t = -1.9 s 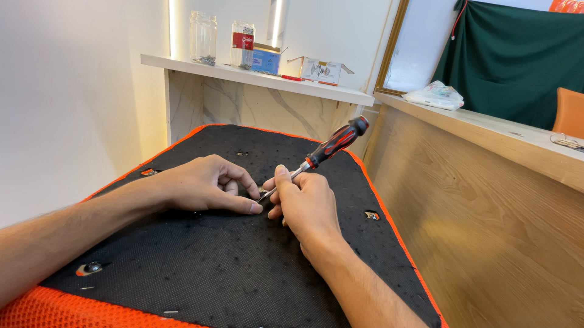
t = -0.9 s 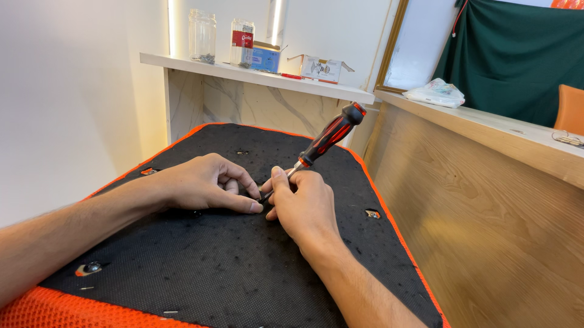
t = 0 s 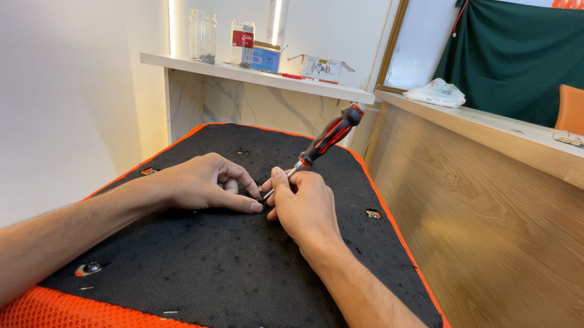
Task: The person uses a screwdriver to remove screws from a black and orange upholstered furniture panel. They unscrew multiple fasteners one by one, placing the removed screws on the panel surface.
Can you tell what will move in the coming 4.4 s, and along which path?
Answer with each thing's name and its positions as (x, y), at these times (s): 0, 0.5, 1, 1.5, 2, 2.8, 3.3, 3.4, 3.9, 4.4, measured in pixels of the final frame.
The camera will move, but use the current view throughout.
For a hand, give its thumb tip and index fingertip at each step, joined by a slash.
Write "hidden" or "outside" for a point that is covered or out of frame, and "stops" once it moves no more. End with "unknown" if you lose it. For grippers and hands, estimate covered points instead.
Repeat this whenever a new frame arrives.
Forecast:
red and black screwdriver: (311, 154) (309, 154) (308, 153) (309, 149) (361, 132) (334, 157) (407, 64) (370, 110) (365, 129) (370, 144)
left hand: (254, 208)/(252, 203) (253, 208)/(253, 203) (253, 209)/(253, 204) (255, 208)/(251, 206) (261, 186)/(238, 200) (259, 188)/(236, 200) (260, 191)/(238, 203) (259, 192)/(239, 203) (261, 179)/(244, 191) (252, 174)/(248, 176)
right hand: (274, 169)/(266, 192) (273, 169)/(265, 193) (273, 170)/(267, 193) (276, 162)/(269, 191) (334, 131)/(316, 157) (340, 168)/(346, 187) (387, 93)/(368, 118) (354, 131)/(350, 150) (376, 151)/(355, 169) (369, 147)/(356, 158)

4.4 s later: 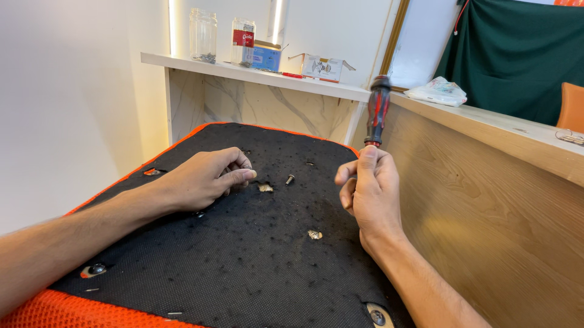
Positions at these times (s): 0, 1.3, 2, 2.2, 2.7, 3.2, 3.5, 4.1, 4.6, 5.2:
red and black screwdriver: (372, 143) (370, 143) (357, 140) (322, 107) (268, 97) (255, 91) (255, 97) (246, 97) stops
small metal screw: (241, 150) (241, 150) (241, 150) (241, 150) (241, 150) (253, 140) (253, 150) hidden hidden hidden
left hand: (252, 174)/(247, 176) (239, 153)/(244, 144) (241, 157)/(244, 144) (239, 157)/(242, 145) (242, 155)/(244, 149) (246, 156)/(251, 148) (250, 155)/(246, 155) (250, 154)/(249, 151) (246, 156)/(246, 155) (247, 158)/(247, 154)
right hand: (371, 146)/(357, 157) (366, 143)/(336, 161) (357, 138)/(345, 141) (313, 101)/(321, 96) (262, 96)/(288, 70) (248, 94)/(263, 44) (247, 100)/(260, 54) (238, 97)/(251, 52) (237, 99)/(251, 60) (237, 100)/(250, 60)

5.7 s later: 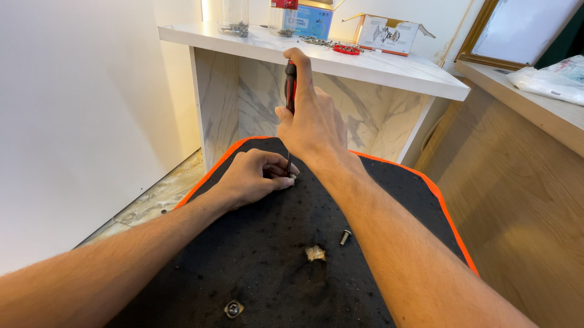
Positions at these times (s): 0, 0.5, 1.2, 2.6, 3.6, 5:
red and black screwdriver: (290, 109) (294, 114) (304, 122) (309, 121) (306, 128) (299, 122)
left hand: (291, 182)/(293, 172) (289, 183)/(293, 174) (291, 187)/(288, 175) (286, 189)/(289, 172) (289, 193)/(286, 172) (287, 195)/(289, 182)
right hand: (282, 113)/(294, 56) (285, 112)/(294, 57) (293, 123)/(309, 71) (304, 122)/(320, 63) (295, 126)/(313, 74) (292, 127)/(303, 75)

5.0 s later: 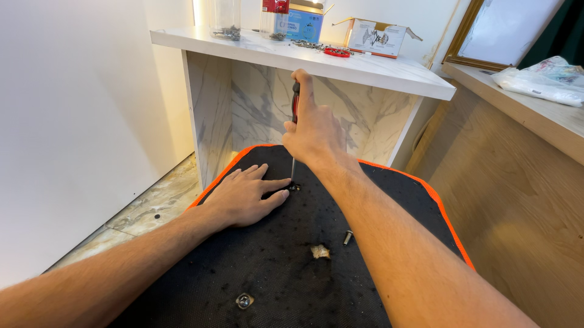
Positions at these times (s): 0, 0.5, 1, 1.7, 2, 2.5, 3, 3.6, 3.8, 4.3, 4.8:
red and black screwdriver: (295, 123) (293, 128) (307, 127) (295, 127) (325, 138) (284, 123) (292, 125) (301, 125) (300, 128) (304, 135) (299, 131)
left hand: (284, 195)/(286, 182) (284, 195)/(286, 181) (282, 195)/(284, 182) (282, 196)/(284, 182) (285, 195)/(287, 183) (284, 196)/(286, 182) (283, 197)/(285, 184) (283, 199)/(286, 185) (283, 198)/(285, 184) (283, 200)/(272, 179) (282, 199)/(283, 184)
right hand: (289, 128)/(298, 77) (281, 127)/(293, 79) (298, 123)/(312, 72) (287, 118)/(304, 81) (324, 122)/(348, 94) (273, 114)/(283, 71) (284, 126)/(289, 76) (293, 125)/(302, 78) (292, 128)/(303, 83) (296, 133)/(311, 87) (292, 133)/(305, 81)

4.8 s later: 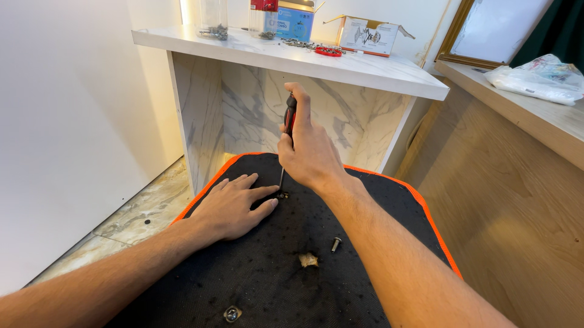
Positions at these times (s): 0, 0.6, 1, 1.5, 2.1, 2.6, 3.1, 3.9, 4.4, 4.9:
red and black screwdriver: (287, 135) (295, 137) (305, 139) (293, 139) (295, 134) (292, 135) (303, 138) (317, 146) (403, 183) (437, 210)
loose silver bolt: (336, 244) (336, 244) (336, 244) (336, 244) (336, 244) (336, 244) (336, 244) (336, 244) (336, 244) (347, 228)
small metal screw: (280, 195) (281, 195) (280, 195) (279, 195) (280, 195) (278, 195) (279, 195) (280, 195) (287, 191) (294, 187)
left hand: (272, 204)/(274, 188) (272, 204)/(275, 190) (272, 204)/(261, 182) (273, 203)/(274, 186) (272, 204)/(273, 188) (273, 203)/(274, 188) (271, 204)/(273, 189) (270, 205)/(274, 190) (292, 203)/(292, 187) (349, 237)/(348, 226)
right hand: (281, 136)/(293, 84) (284, 131)/(304, 86) (296, 133)/(319, 88) (282, 137)/(301, 92) (291, 129)/(310, 88) (279, 129)/(304, 104) (301, 125)/(300, 129) (314, 138)/(308, 146) (412, 169)/(398, 174) (462, 206)/(441, 204)

